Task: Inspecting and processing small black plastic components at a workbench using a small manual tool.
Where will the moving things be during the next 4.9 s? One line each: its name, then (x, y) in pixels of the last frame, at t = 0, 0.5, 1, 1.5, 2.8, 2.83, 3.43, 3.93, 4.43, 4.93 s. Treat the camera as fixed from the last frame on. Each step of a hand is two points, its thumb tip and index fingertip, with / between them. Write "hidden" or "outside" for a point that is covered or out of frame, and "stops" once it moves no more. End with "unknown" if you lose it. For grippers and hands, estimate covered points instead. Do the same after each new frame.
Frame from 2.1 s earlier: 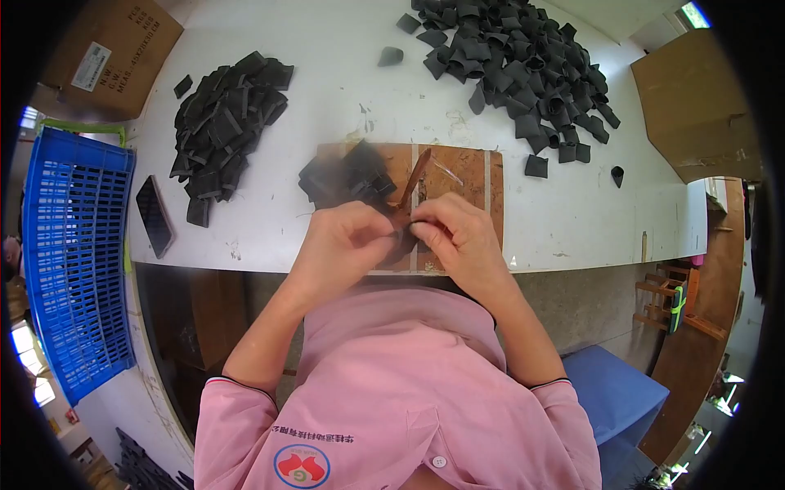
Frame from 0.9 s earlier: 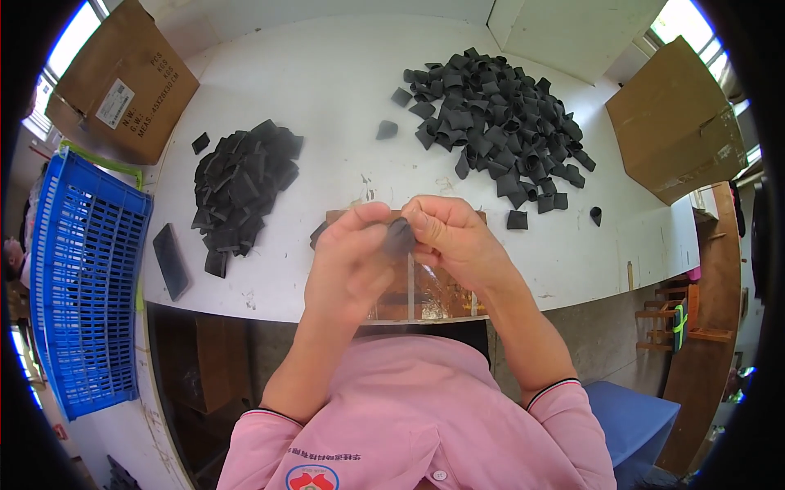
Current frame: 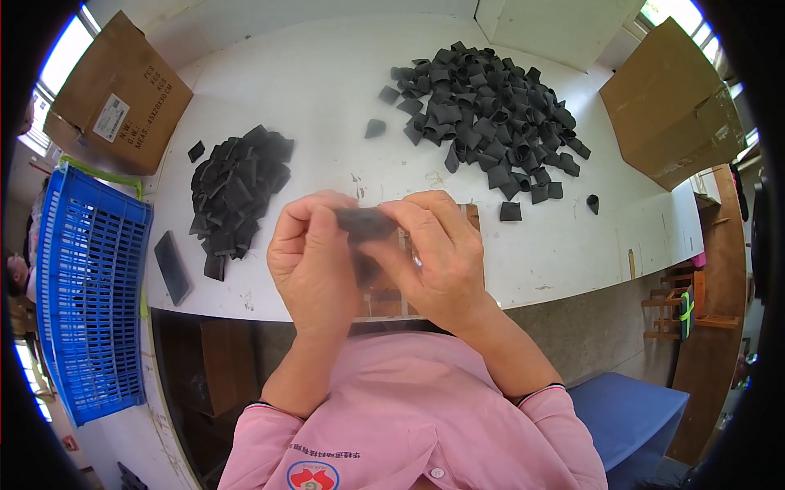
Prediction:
small black fabric sleeve: (365, 224) (357, 239) (377, 215) (370, 226) (380, 232) (381, 232) hidden hidden hidden hidden
small black fabric sleeve: hidden hidden hidden hidden hidden hidden (371, 272) (384, 276) (393, 280) (395, 275)
left hand: (324, 213)/(335, 208) (321, 219)/(333, 223) (334, 203)/(346, 207) (335, 220)/(340, 225) (373, 230)/(375, 217) (372, 230)/(375, 218) (357, 269)/(353, 261) (370, 271)/(370, 277) (381, 281)/(377, 284) (395, 286)/(391, 287)
right hand: (374, 243)/(393, 213) (385, 246)/(395, 205) (404, 235)/(417, 195) (392, 236)/(398, 216) (394, 240)/(401, 231) (392, 239)/(401, 233) (410, 274)/(414, 279) (381, 297)/(389, 288) (404, 304)/(411, 293) (405, 283)/(410, 276)

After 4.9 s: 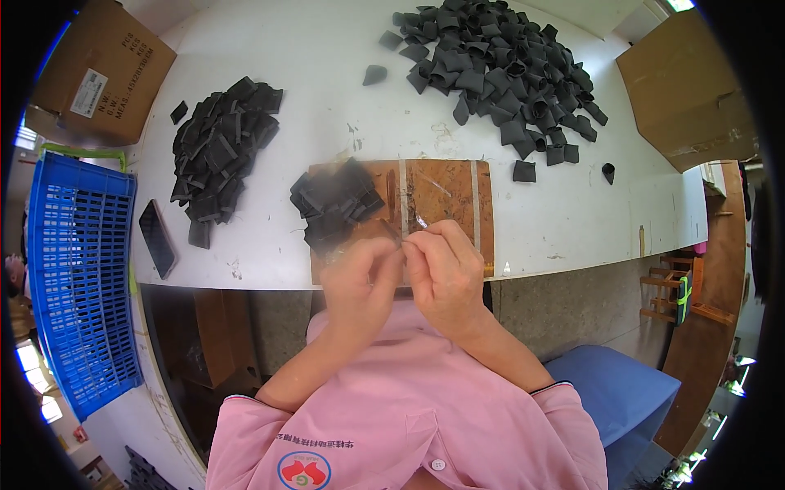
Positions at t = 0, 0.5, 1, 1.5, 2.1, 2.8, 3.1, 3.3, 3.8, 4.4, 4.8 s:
small black fabric sleeve: (397, 239) (399, 242) (399, 245) (387, 193) (363, 179) hidden hidden hidden hidden hidden hidden
small black fabric sleeve: hidden hidden hidden hidden hidden hidden hidden (347, 157) (383, 242) (410, 240) (414, 236)
small black fabric sleeve: hidden hidden hidden hidden hidden hidden hidden (357, 162) (406, 227) (431, 226) (430, 222)
left hand: (397, 251)/(392, 253) (392, 251)/(387, 247) (371, 237)/(369, 226) (361, 191)/(367, 164) (319, 179)/(331, 175) (346, 160)/(340, 152) (343, 166)/(340, 158) (327, 152)/(328, 148) (356, 209)/(358, 204) (388, 245)/(388, 239) (398, 240)/(398, 238)
right hand: (408, 249)/(415, 241) (405, 250)/(412, 244) (415, 230)/(405, 243) (403, 169)/(405, 195) (391, 200)/(408, 181) (466, 139)/(447, 141) (441, 215)/(431, 220) (414, 238)/(411, 239) (398, 224)/(389, 239) (434, 221)/(435, 212) (440, 220)/(431, 227)

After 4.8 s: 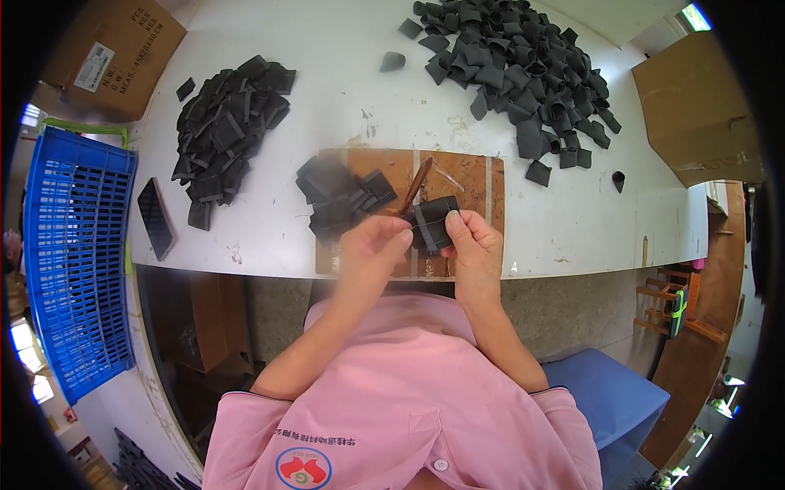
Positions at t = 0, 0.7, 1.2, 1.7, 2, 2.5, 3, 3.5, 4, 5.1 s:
small black fabric sleeve: (426, 229) (417, 230) (434, 242) (429, 246) (412, 232) (410, 230) (405, 240) (412, 192) (397, 179) (391, 176)
small black fabric sleeve: (443, 216) (419, 216) (417, 219) (421, 219) (420, 216) (424, 217) (424, 217) (424, 239) hidden (428, 233)
left hand: (409, 232)/(408, 230) (421, 246)/(416, 250) (425, 245)/(424, 243) (411, 238)/(409, 243) (411, 245)/(405, 239) (405, 246)/(400, 235) (391, 238)/(391, 225) (367, 169)/(385, 155) (385, 162)/(396, 154) (370, 185)/(367, 173)
right hand: (453, 215)/(443, 221) (422, 246)/(431, 234) (431, 231)/(434, 235) (431, 239)/(433, 239) (421, 240)/(424, 238) (418, 241)/(421, 233) (427, 232)/(419, 234) (419, 147)/(416, 183) (402, 206)/(442, 162) (435, 158)/(449, 158)

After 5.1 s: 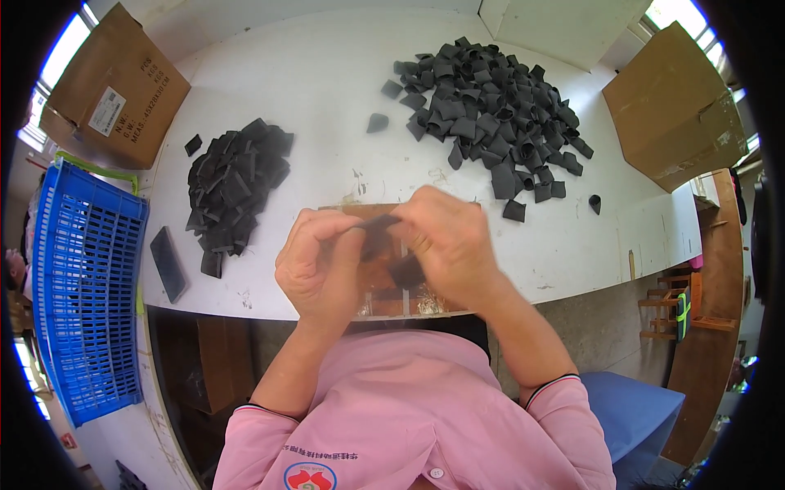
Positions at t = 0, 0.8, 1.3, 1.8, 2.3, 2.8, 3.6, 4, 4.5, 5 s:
small black fabric sleeve: (378, 227) (466, 180) stops
small black fabric sleeve: (407, 272) (417, 304) (398, 286) (393, 278) (390, 245) (404, 236) (376, 217) (474, 88) hidden hidden
small black fabric sleeve: (370, 238) (370, 238) (370, 238) (370, 238) (370, 238) (370, 238) (370, 238) (370, 238) (371, 237) (382, 263)
left hand: (360, 236)/(356, 226) (400, 282)/(405, 279) (394, 290)/(391, 288) (379, 286)/(378, 267) (357, 252)/(380, 206) (389, 231)/(395, 209) (380, 227)/(382, 225) (373, 243)/(372, 232) (374, 256)/(375, 250) (369, 263)/(373, 256)
right hand: (409, 211)/(420, 210) (428, 280)/(418, 276) (405, 285)/(412, 274) (405, 275)/(403, 278) (407, 200)/(408, 233) (404, 247)/(423, 209) (410, 238)/(414, 227) (471, 146)/(454, 157) (412, 280)/(412, 280) (399, 289)/(400, 279)

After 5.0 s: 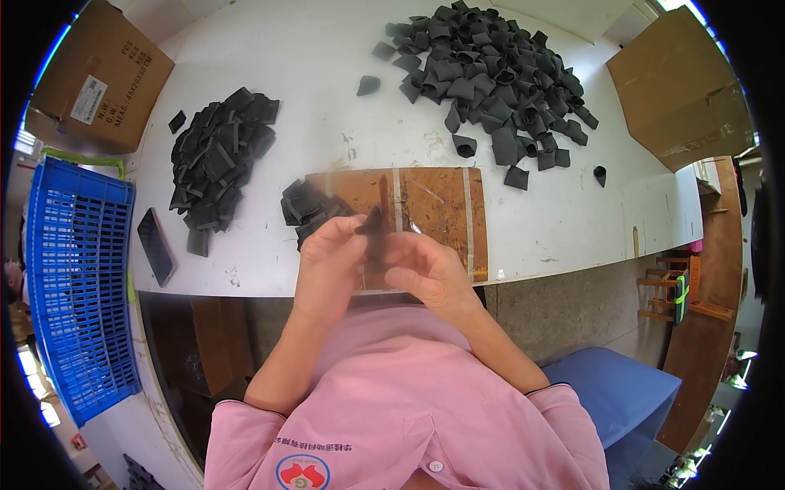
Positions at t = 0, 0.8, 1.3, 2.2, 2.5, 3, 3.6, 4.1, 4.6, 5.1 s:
small black fabric sleeve: (373, 235) (394, 241) (395, 242) (389, 248) (388, 248) (379, 203) (357, 189) (398, 181) (406, 156) (418, 156)
left hand: (359, 236)/(363, 228) (363, 244)/(366, 239) (387, 250)/(383, 251) (378, 253)/(374, 239) (358, 237)/(356, 216) (354, 182)/(348, 150) (318, 193)/(329, 183) (364, 199)/(365, 188) (367, 162)/(368, 168) (416, 160)/(408, 146)
right hand: (392, 263)/(392, 252) (392, 259)/(400, 257) (404, 266)/(411, 256) (402, 243)/(399, 241) (403, 225)/(407, 251) (399, 177)/(407, 174) (383, 202)/(395, 184) (411, 187)/(410, 183) (442, 150)/(452, 163) (434, 153)/(449, 159)

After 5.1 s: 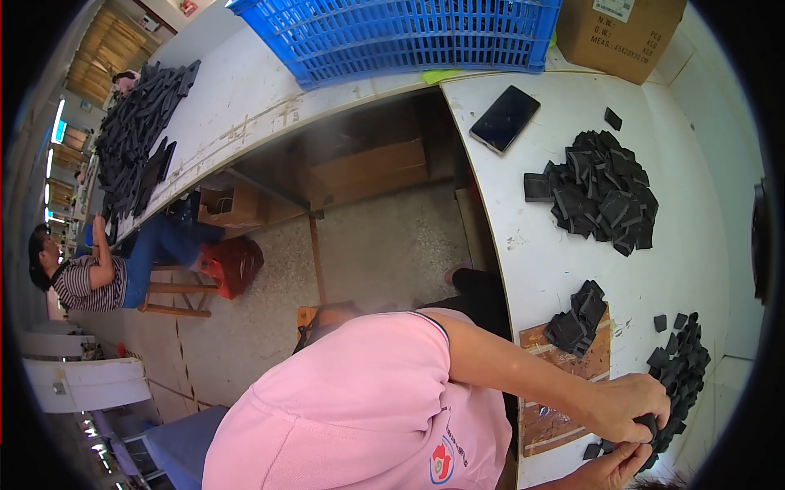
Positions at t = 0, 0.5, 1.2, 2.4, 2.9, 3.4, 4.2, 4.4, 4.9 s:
small black fabric sleeve: (645, 426) (652, 436) (632, 419) (640, 396) (689, 436) hidden hidden hidden hidden
small black fabric sleeve: hidden hidden hidden hidden (567, 329) (576, 358) (531, 426) (529, 426) (524, 418)
left hand: (646, 430)/(652, 421) (646, 435)/(649, 430) (629, 411)/(639, 411) (639, 393)/(639, 386) (563, 332)/(577, 320) (566, 353)/(572, 347) (544, 416)/(545, 411) (540, 416)/(542, 411) (528, 404)/(531, 402)
right hand: (645, 433)/(637, 435) (645, 430)/(637, 427) (620, 419)/(627, 419) (629, 407)/(629, 423) (661, 435)/(662, 424) (563, 387)/(557, 374) (540, 427)/(535, 423) stops

